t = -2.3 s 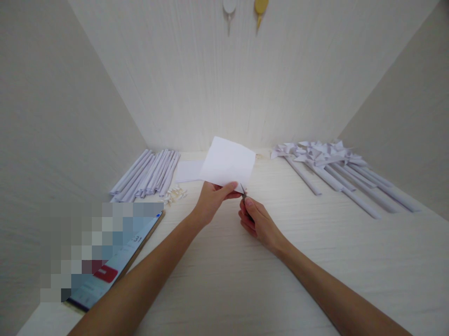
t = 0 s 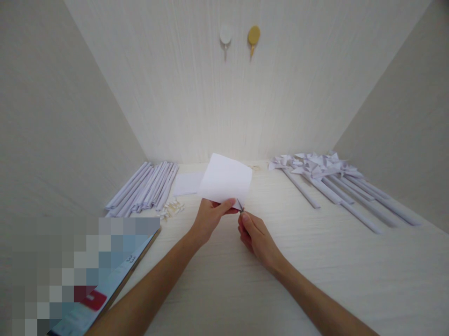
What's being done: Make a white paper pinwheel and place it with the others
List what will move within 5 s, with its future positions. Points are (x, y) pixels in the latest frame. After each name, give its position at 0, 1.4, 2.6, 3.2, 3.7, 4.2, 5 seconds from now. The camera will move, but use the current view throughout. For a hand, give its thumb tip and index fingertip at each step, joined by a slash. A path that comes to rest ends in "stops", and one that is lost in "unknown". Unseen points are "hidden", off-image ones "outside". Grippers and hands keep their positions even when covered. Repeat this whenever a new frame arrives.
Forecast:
left hand: (238, 199)/(236, 196) (237, 200)/(235, 197) (237, 202)/(236, 198) (231, 195)/(229, 185) (233, 197)/(231, 188) (234, 199)/(232, 190) (235, 200)/(233, 194)
right hand: (242, 211)/(243, 231) (242, 209)/(237, 220) stops

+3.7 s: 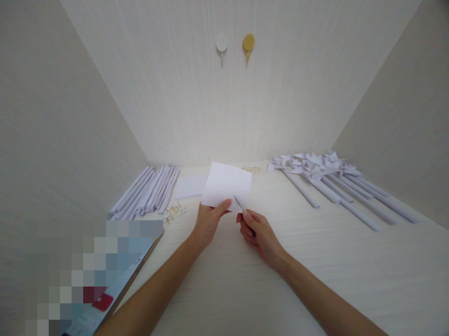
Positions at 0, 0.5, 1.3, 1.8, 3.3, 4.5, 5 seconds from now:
white paper square: (227, 187) (229, 187) (230, 188) (231, 189) (232, 191) (233, 193) (217, 183)
left hand: (232, 199)/(231, 190) (233, 200)/(232, 191) (234, 202)/(233, 195) (235, 202)/(234, 195) (236, 203)/(234, 194) (225, 204)/(223, 205) (229, 199)/(225, 201)

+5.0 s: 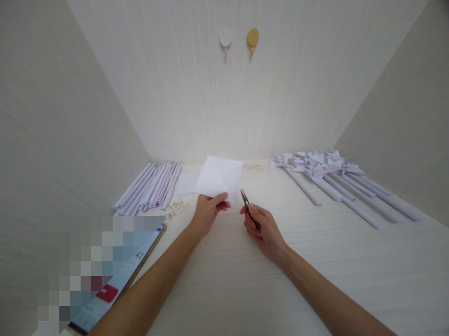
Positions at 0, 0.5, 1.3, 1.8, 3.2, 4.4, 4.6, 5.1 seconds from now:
left hand: (232, 195)/(228, 197) (231, 189)/(228, 185) stops

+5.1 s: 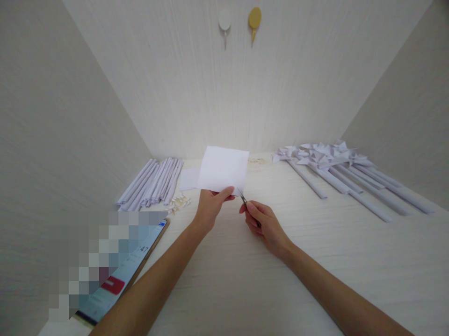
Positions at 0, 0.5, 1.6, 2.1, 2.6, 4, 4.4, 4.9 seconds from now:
white paper square: (224, 170) (224, 169) (225, 170) (225, 169) (225, 170) (231, 174) stops
left hand: (236, 187)/(233, 180) (236, 187)/(232, 180) (236, 188)/(233, 183) (236, 188)/(233, 181) (237, 188)/(233, 181) (241, 194)/(238, 190) stops

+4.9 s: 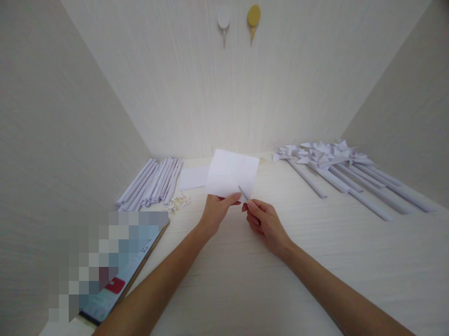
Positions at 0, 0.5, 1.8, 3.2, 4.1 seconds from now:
white paper square: (232, 175) (233, 175) (237, 177) (240, 180) (225, 180)
left hand: (243, 193)/(240, 190) (235, 188)/(233, 186) (239, 191)/(238, 187) (241, 193)/(238, 189) (218, 192)/(211, 195)

